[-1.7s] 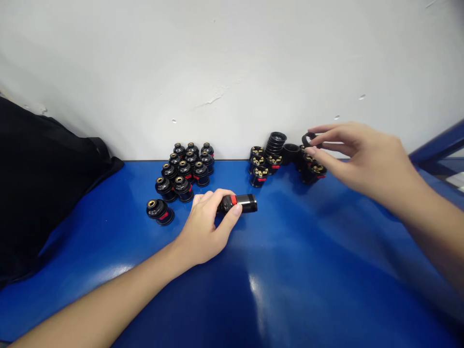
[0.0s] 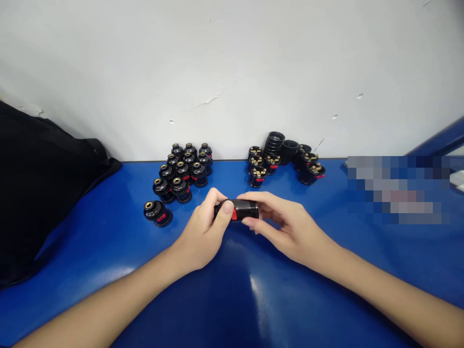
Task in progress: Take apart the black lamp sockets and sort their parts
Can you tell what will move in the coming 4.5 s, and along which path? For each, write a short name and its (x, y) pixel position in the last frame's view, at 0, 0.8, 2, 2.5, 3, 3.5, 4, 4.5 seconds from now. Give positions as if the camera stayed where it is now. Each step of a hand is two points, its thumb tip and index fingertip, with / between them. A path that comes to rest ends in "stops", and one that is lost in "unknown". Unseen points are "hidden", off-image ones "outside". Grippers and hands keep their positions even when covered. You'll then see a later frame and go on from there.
black socket body with red switch: (245, 210) (253, 211) (254, 213) (259, 212) (271, 197) (287, 185) (288, 174) (289, 164)
black domed socket cap: (223, 209) (233, 208) (232, 212) (232, 209) (229, 205) stops
left hand: (235, 201)/(229, 214) (243, 215)/(241, 204) (246, 215)/(240, 209) (249, 219)/(239, 202) (244, 212)/(230, 197) (243, 211)/(229, 198) (241, 210)/(229, 197) (244, 211)/(236, 196)
right hand: (244, 218)/(237, 204) (248, 222)/(253, 211) (251, 226)/(253, 212) (256, 223)/(264, 222) (273, 204)/(276, 204) (286, 190)/(289, 185) (284, 193)/(282, 173) (283, 189)/(284, 166)

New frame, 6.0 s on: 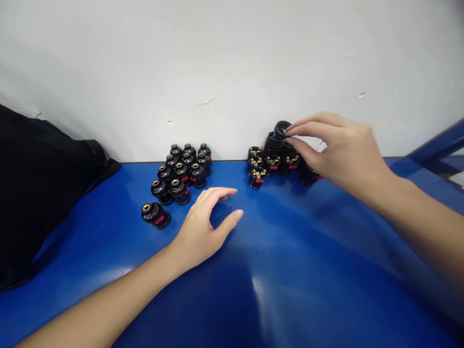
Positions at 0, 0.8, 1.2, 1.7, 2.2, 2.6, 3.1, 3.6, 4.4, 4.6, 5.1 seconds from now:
black socket body with red switch: (198, 177) (198, 177) (203, 183) (210, 192) (218, 201) (238, 210) (242, 213) stops
black domed socket cap: (196, 169) (196, 169) (196, 169) (204, 182) (213, 195) (223, 206) (229, 212) stops
black threaded socket ring: (199, 184) (199, 184) (206, 190) (214, 198) (223, 206) (250, 212) (254, 215) stops
left hand: (240, 212)/(238, 195) (233, 206)/(234, 189) (225, 202)/(228, 179) (210, 196)/(214, 173) (216, 200)/(222, 187) (240, 213)/(235, 200) (241, 217)/(241, 215) (241, 220)/(243, 210) stops
right hand: (291, 136)/(285, 139) (285, 138)/(278, 138) (290, 137)/(282, 133) (263, 195)/(258, 193) (245, 222)/(241, 203) (249, 221)/(245, 208) (251, 228)/(249, 210) (251, 218)/(247, 205) (250, 224)/(243, 201) (253, 215)/(245, 203) (250, 226)/(245, 199)

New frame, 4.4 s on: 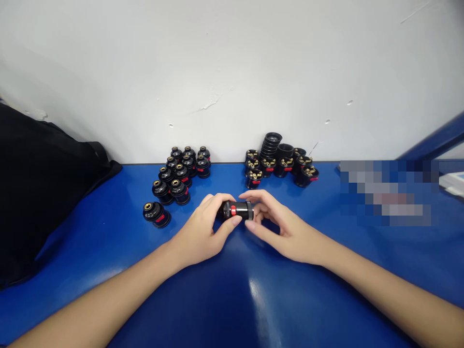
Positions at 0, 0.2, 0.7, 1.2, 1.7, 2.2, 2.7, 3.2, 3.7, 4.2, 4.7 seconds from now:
right hand: (245, 222)/(239, 200) (248, 213)/(241, 202) (245, 223)/(241, 199) (248, 209)/(241, 206) (245, 218)/(239, 200) (248, 211)/(240, 206) (246, 221)/(239, 200) (246, 219)/(239, 200) (248, 212)/(240, 207) (247, 215)/(242, 199) (245, 221)/(241, 202)

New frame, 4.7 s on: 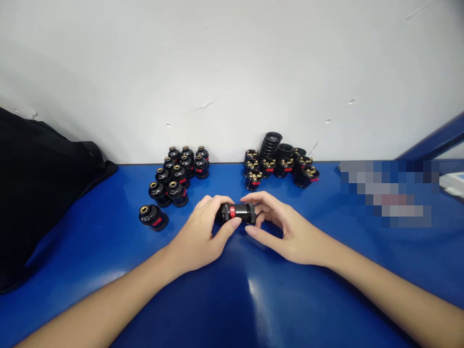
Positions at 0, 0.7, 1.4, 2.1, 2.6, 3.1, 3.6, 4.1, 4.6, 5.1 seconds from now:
black threaded socket ring: (252, 213) (253, 212) (253, 208) (234, 165) (214, 166) stops
left hand: (237, 219)/(236, 210) (237, 218)/(236, 211) (234, 213)/(232, 209) (234, 213)/(233, 210) (234, 213)/(231, 210) (233, 213)/(226, 200) (227, 202)/(224, 214) (233, 207)/(229, 206) (236, 215)/(234, 204) (236, 217)/(235, 204)
right hand: (245, 225)/(241, 205) (245, 224)/(242, 204) (249, 220)/(247, 201) (240, 171)/(236, 173) (221, 165)/(218, 173) (225, 165)/(230, 173) (229, 216)/(229, 220) (241, 201)/(235, 207) (239, 210)/(240, 208) (242, 212)/(239, 203)

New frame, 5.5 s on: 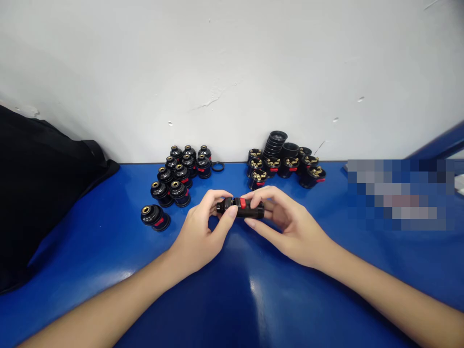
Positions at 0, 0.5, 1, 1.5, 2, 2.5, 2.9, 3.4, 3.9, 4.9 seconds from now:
black socket body with red switch: (250, 208) (247, 213) (246, 213) (234, 180) (237, 163) (241, 158) stops
black domed socket cap: (227, 205) (223, 201) (217, 199) (210, 196) (212, 197) (210, 196) (211, 196) (213, 196) (225, 203) (235, 203)
left hand: (236, 208)/(235, 202) (237, 209)/(228, 194) (230, 201)/(221, 190) (223, 197)/(215, 187) (224, 197)/(217, 188) (221, 195)/(215, 186) (221, 196)/(215, 187) (224, 195)/(216, 187) (236, 211)/(229, 191) (234, 213)/(228, 193)
right hand: (248, 219)/(251, 211) (249, 225)/(264, 230) (255, 222)/(242, 216) (248, 187)/(232, 180) (250, 165)/(238, 164) (233, 172)/(220, 171) (231, 179)/(224, 179) (233, 173)/(227, 175) (231, 209)/(232, 211) (246, 208)/(237, 211)

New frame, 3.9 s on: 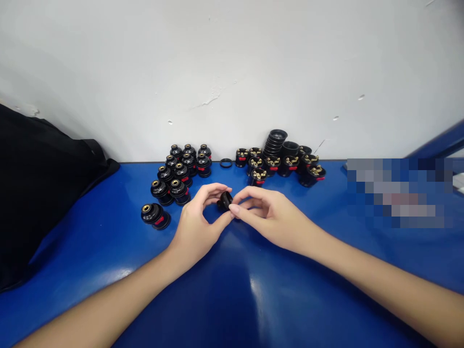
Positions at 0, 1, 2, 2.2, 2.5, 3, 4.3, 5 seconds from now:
black domed socket cap: (225, 201) (235, 201) (276, 130) stops
complete black lamp socket: (204, 165) (204, 165) (204, 165) (204, 165) (204, 165) (204, 165) (241, 211) (248, 217)
left hand: (236, 209)/(229, 190) (234, 211)/(228, 191) (229, 208)/(228, 194) (229, 208)/(228, 193) (230, 208)/(228, 194) (223, 203)/(217, 180) (215, 219)/(216, 181) (237, 227)/(243, 199)
right hand: (231, 207)/(232, 209) (246, 206)/(237, 209) (283, 135)/(277, 140) (281, 136)/(276, 139) (283, 137)/(277, 138) (260, 158)/(243, 153) (250, 208)/(238, 203) (251, 217)/(241, 209)

